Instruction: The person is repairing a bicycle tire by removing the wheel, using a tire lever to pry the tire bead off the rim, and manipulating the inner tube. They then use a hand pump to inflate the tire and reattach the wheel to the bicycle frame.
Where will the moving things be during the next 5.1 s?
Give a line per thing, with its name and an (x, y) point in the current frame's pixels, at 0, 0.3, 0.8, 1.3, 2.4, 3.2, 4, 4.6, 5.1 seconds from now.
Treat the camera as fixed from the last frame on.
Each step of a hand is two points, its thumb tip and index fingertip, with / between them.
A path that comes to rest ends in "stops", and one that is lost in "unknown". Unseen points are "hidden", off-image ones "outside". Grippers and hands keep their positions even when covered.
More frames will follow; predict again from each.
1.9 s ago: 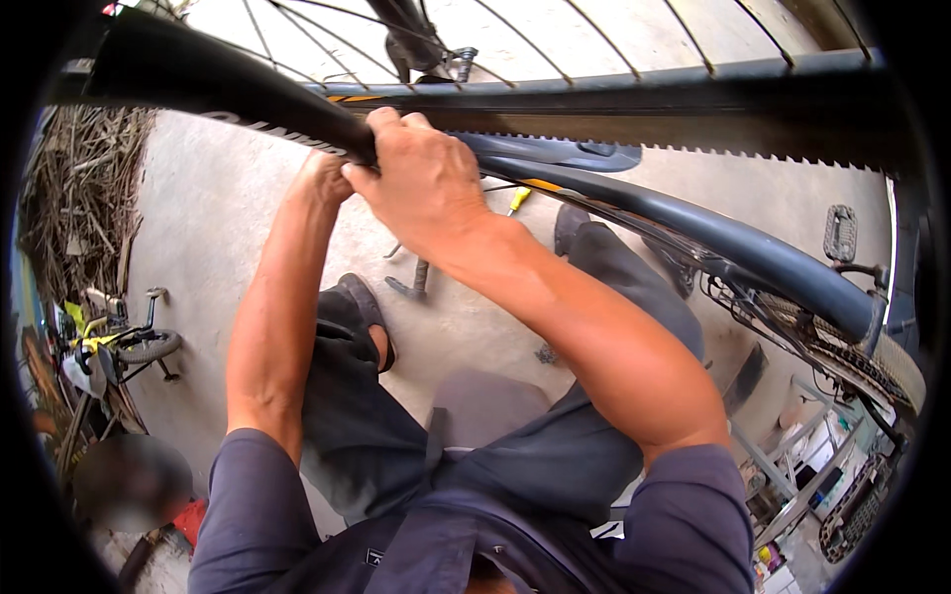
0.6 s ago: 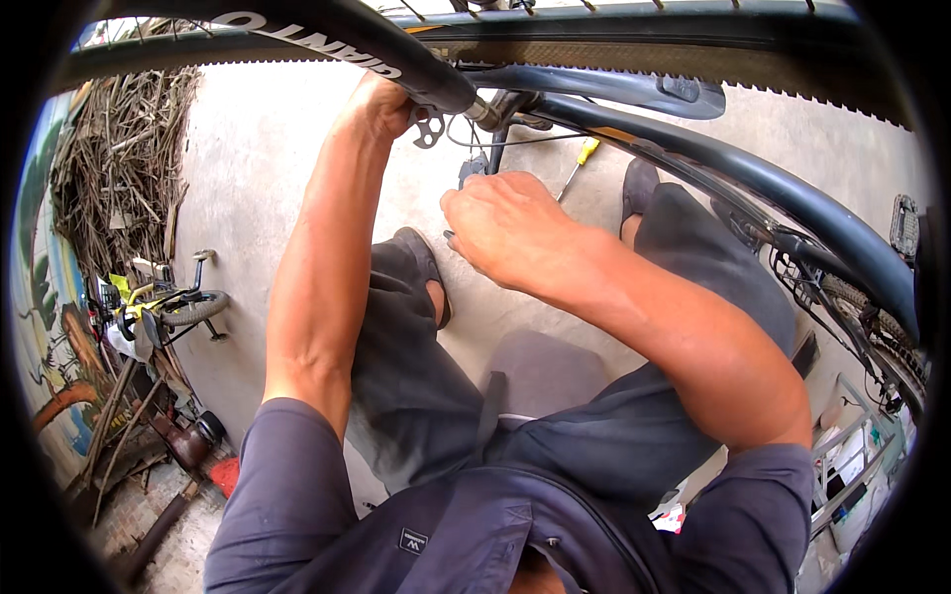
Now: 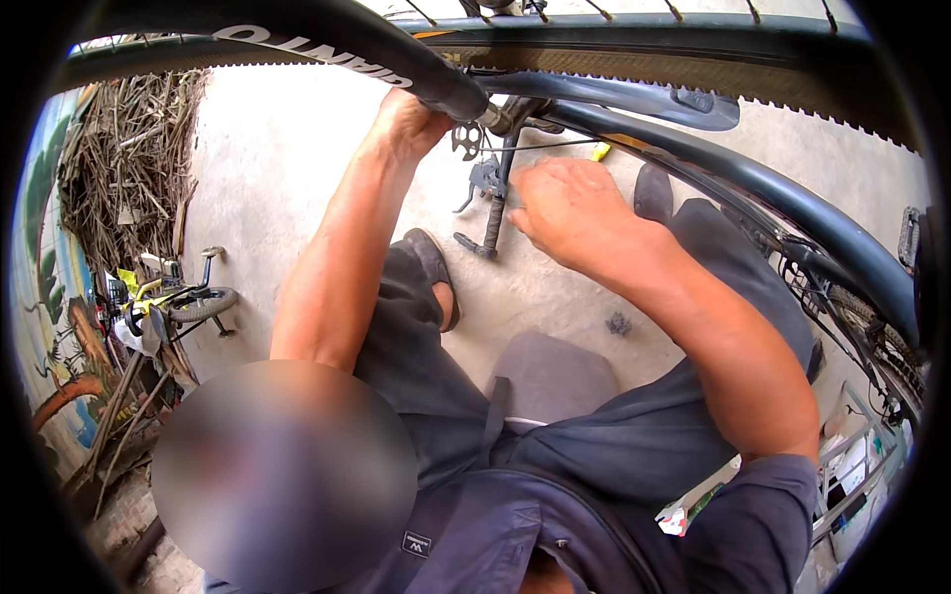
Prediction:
flat metal multi-hole wrench: (465, 140) (447, 136) (470, 134) (440, 134) (429, 134) (455, 133) (452, 142) (453, 137) (437, 135)
left hand: (450, 69)/(455, 64) (446, 60)/(458, 59) (451, 64)/(463, 66) (450, 64)/(457, 63) (439, 64)/(439, 66) (448, 74)/(450, 70) (472, 84)/(471, 75) (462, 70)/(464, 60) (460, 63)/(467, 67)
right hand: (519, 212)/(535, 197) (512, 166)/(524, 152) (480, 147)/(504, 103) (462, 141)/(488, 88) (460, 135)/(484, 103) (473, 142)/(489, 87) (483, 153)/(496, 89) (489, 153)/(498, 88) (489, 147)/(502, 83)

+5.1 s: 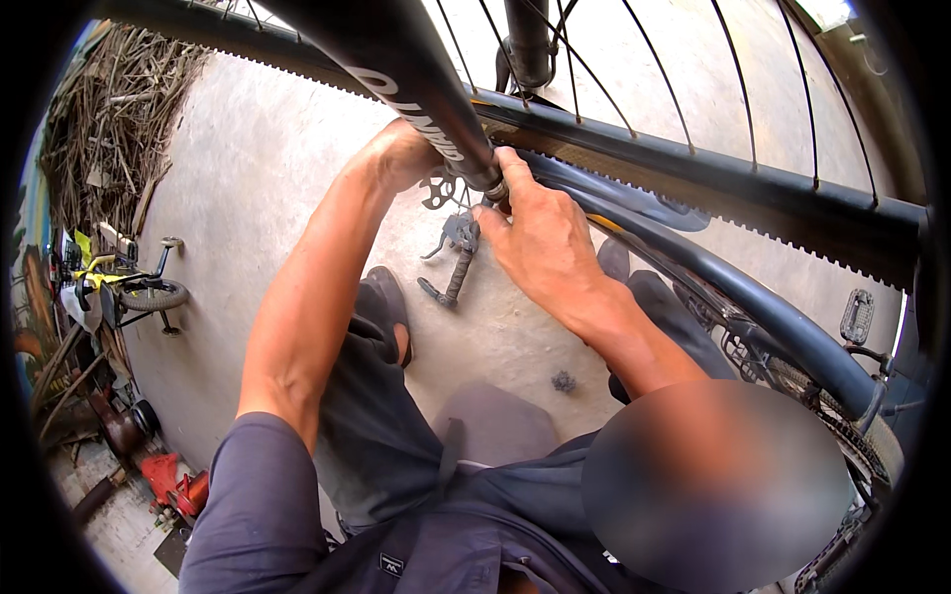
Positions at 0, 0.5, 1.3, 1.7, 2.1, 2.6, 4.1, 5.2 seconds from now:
left hand: (477, 124)/(480, 128) (470, 117)/(476, 126) (465, 132)/(466, 126) (459, 124)/(458, 126) (457, 132)/(461, 123) (462, 127)/(465, 128) (445, 127)/(447, 124) (444, 125)/(447, 122)

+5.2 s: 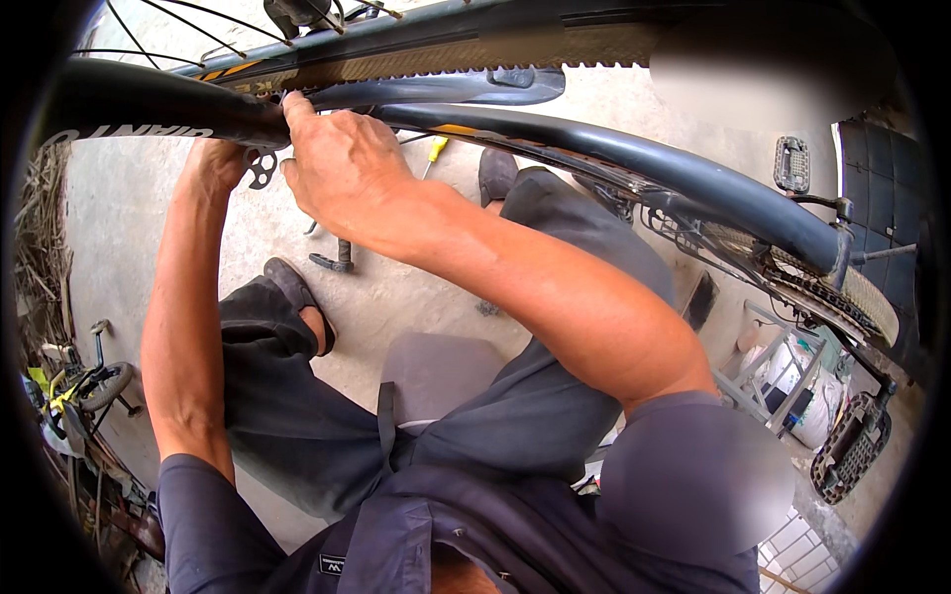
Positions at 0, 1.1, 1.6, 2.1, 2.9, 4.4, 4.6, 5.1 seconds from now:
flat metal multi-hole wrench: (262, 166) (279, 165) (282, 158) (280, 157) (268, 162) (272, 162) (264, 157) (272, 163)
left hand: (262, 100)/(268, 96) (286, 93)/(293, 93) (285, 89)/(296, 85) (289, 94)/(297, 95) (284, 86)/(290, 87) stops
right hand: (300, 158)/(309, 107) (310, 164)/(320, 101) (310, 166)/(323, 94) (306, 171)/(325, 95) (305, 172)/(324, 95) (303, 163)/(318, 101) stops

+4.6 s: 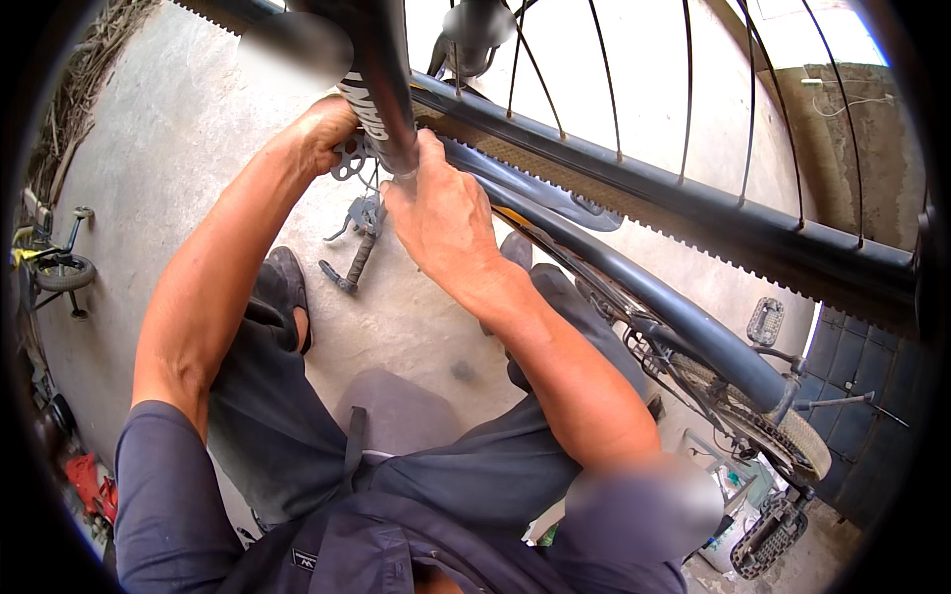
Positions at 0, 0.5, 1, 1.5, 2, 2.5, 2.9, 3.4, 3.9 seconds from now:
flat metal multi-hole wrench: (349, 159) (353, 168) (350, 163) (368, 167) (361, 149) (340, 150) (306, 126) (308, 133) (311, 141)
left hand: (398, 102)/(401, 111) (399, 108)/(399, 114) (395, 109)/(401, 108) (399, 109)/(404, 103) (407, 107)/(408, 103) (367, 94)/(370, 89) (343, 78)/(346, 76) (338, 86)/(344, 82) (342, 79)/(348, 78)
right hand: (396, 189)/(429, 141) (395, 189)/(428, 144) (395, 190)/(426, 150) (415, 186)/(435, 164) (452, 227)/(468, 189) (433, 238)/(447, 233) (439, 232)/(432, 225) (388, 223)/(382, 215) (383, 231)/(374, 223)

